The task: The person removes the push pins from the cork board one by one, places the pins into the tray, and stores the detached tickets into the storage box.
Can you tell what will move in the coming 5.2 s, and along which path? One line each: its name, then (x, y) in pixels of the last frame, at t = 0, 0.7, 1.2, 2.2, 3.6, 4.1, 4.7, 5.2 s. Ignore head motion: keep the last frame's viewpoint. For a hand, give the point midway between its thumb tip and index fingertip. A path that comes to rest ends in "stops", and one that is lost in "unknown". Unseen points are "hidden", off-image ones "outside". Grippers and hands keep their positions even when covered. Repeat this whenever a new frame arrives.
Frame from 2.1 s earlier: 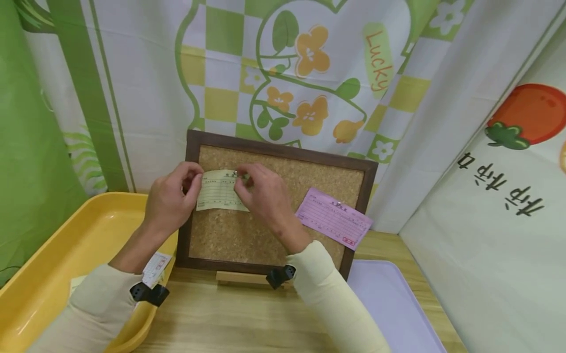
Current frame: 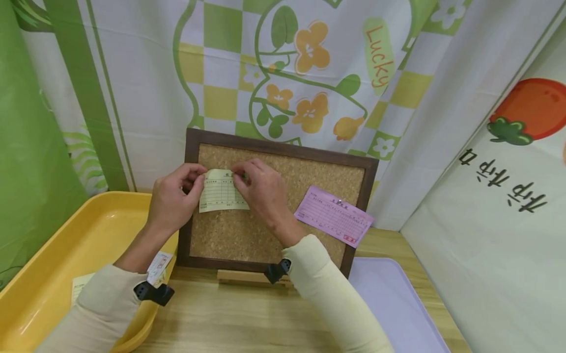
yellow paper ticket: (236, 191) (235, 193) (235, 194) (228, 199) (171, 241) (144, 251) (113, 250) (117, 250)
left hand: (209, 175) (211, 175) (211, 175) (202, 184) (141, 222) (106, 232) (73, 234) (72, 240)
right hand: (239, 173) (238, 174) (239, 176) (252, 194) (331, 242) (358, 260) (375, 277) (380, 288)

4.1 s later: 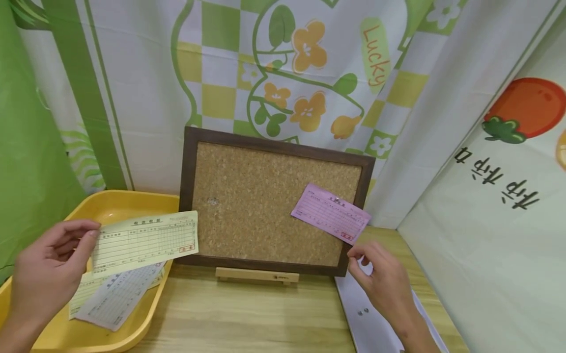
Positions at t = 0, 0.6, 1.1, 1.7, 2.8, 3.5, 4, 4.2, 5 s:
yellow paper ticket: (147, 242) (115, 243) (123, 243) (125, 256) (126, 272) (120, 283) stops
left hand: (104, 230) (71, 232) (70, 238) (74, 247) (88, 258) (93, 258) (139, 258) (167, 259) (256, 259)
right hand: (355, 257) (372, 274) (377, 285) (380, 312) (377, 324) (379, 319) (380, 295) (376, 284) (353, 252)

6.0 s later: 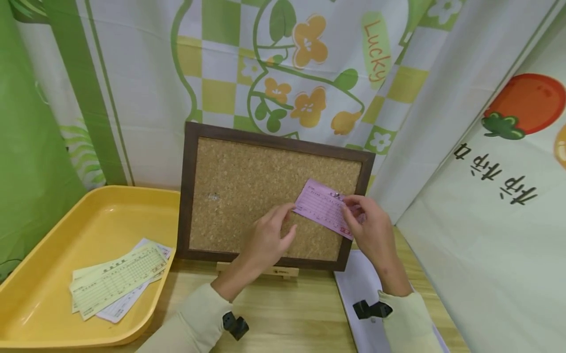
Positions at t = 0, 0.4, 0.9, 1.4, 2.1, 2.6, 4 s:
left hand: (299, 216) (304, 203) (305, 198) (305, 203) (301, 206) (302, 204) (303, 209)
right hand: (347, 205) (346, 198) (343, 197) stops

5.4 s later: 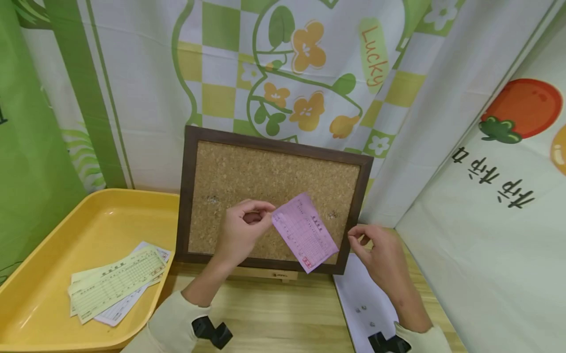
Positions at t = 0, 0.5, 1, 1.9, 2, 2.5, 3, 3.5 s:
pink paper ticket: (304, 232) (277, 244) (225, 240) (140, 229) (131, 231) (112, 247) (115, 261) (120, 268)
silver push pin: (348, 235) (357, 261) (364, 277) (377, 290) (377, 291) (377, 300) (375, 308) (372, 313)
left hand: (277, 213) (250, 222) (195, 220) (98, 218) (91, 221) (76, 232) (83, 247) (91, 251)
right hand: (354, 236) (363, 261) (367, 276) (380, 290) (380, 291) (381, 301) (380, 310) (376, 314)

